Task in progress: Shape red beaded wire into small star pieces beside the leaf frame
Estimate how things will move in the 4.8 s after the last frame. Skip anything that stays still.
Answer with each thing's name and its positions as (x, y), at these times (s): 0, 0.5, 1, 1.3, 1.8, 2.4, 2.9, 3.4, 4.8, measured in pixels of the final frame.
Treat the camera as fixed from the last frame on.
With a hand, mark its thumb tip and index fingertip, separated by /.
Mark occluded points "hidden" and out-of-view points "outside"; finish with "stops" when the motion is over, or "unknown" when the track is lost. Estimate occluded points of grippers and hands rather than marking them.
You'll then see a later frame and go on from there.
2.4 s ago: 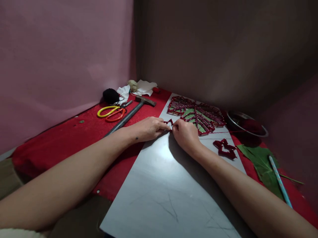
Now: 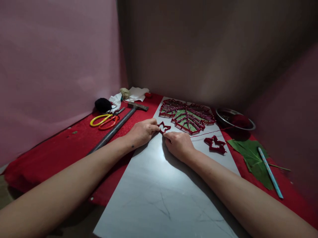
left hand: (159, 131)/(161, 133) (151, 122)/(153, 122) (153, 125)/(154, 127) (153, 126)/(153, 127) (163, 130)/(164, 132) (165, 130)/(163, 134) (165, 131)/(162, 135) (164, 131)/(164, 130) (165, 132)/(162, 136)
right hand: (168, 138)/(164, 140) (168, 138)/(165, 140) (169, 138)/(165, 141) (168, 139)/(165, 141) (169, 137)/(164, 137) (174, 126)/(171, 127) (167, 125)/(165, 127) (170, 134)/(166, 133) (170, 124)/(170, 124)

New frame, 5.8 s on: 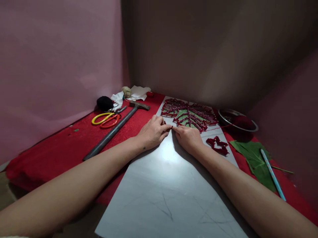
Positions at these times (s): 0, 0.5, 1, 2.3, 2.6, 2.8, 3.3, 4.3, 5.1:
dark red strand forming a small star: (171, 128) (175, 125) (165, 126) stops
left hand: (169, 132)/(171, 127) (170, 132)/(173, 129) (171, 134)/(172, 128) (170, 134)/(172, 130) (168, 135)/(173, 129) (169, 135)/(172, 131) (169, 136)/(170, 134) (169, 133)/(170, 127) (168, 127)/(166, 125)
right hand: (177, 131)/(173, 130) (185, 121)/(184, 124) unknown

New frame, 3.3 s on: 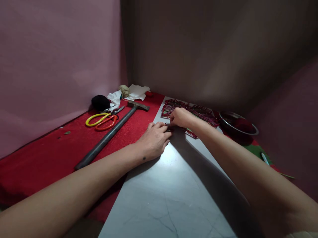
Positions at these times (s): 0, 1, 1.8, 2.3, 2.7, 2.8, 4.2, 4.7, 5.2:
dark red strand forming a small star: (169, 126) (169, 126) (168, 126) (168, 127) (168, 128) (169, 128) (163, 131) stops
left hand: (171, 140)/(172, 138) (171, 137)/(172, 130) (170, 130)/(167, 128) (169, 129)/(167, 128) (170, 131)/(165, 129) (170, 131)/(165, 130) (152, 125)/(158, 120) (157, 129)/(162, 128) (156, 130)/(161, 130)
right hand: (170, 125)/(171, 123) (172, 123)/(168, 124) (173, 125)/(169, 127) (174, 125)/(168, 127) (174, 124)/(167, 125) (173, 123)/(167, 124) (167, 126)/(165, 127) (167, 123)/(163, 122) (165, 122)/(163, 123)

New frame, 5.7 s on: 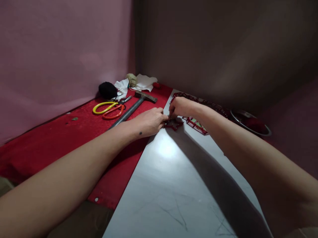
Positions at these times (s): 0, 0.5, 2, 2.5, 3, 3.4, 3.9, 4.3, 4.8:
dark red strand forming a small star: (173, 123) hidden (168, 122) (172, 124) (168, 123) (166, 122) (168, 123) (171, 124) (168, 123)
left hand: (165, 122)/(169, 122) (153, 110)/(156, 106) (155, 121)/(165, 122) (152, 123)/(165, 122) (147, 116)/(153, 115) (148, 118)/(154, 116) (164, 119)/(166, 118) stops

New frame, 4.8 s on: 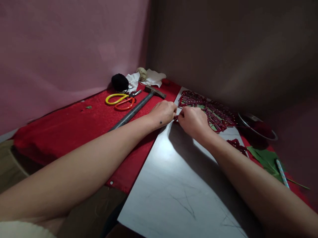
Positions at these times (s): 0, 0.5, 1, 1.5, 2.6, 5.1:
right hand: (180, 115)/(180, 116) (186, 117)/(182, 119) (185, 118)/(181, 119) (181, 114)/(181, 114) (183, 124)/(177, 123) (180, 124)/(177, 125)

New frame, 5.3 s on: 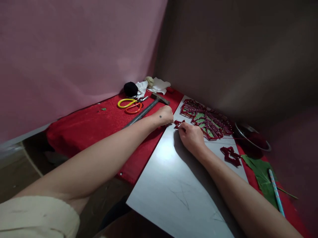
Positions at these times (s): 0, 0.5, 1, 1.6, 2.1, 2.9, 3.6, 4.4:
right hand: (182, 128)/(178, 130) (184, 129)/(181, 130) (181, 120)/(179, 121) (180, 132)/(177, 129) (180, 132)/(176, 130) (189, 130)/(186, 130) (190, 128)/(187, 128) (188, 124)/(185, 124)

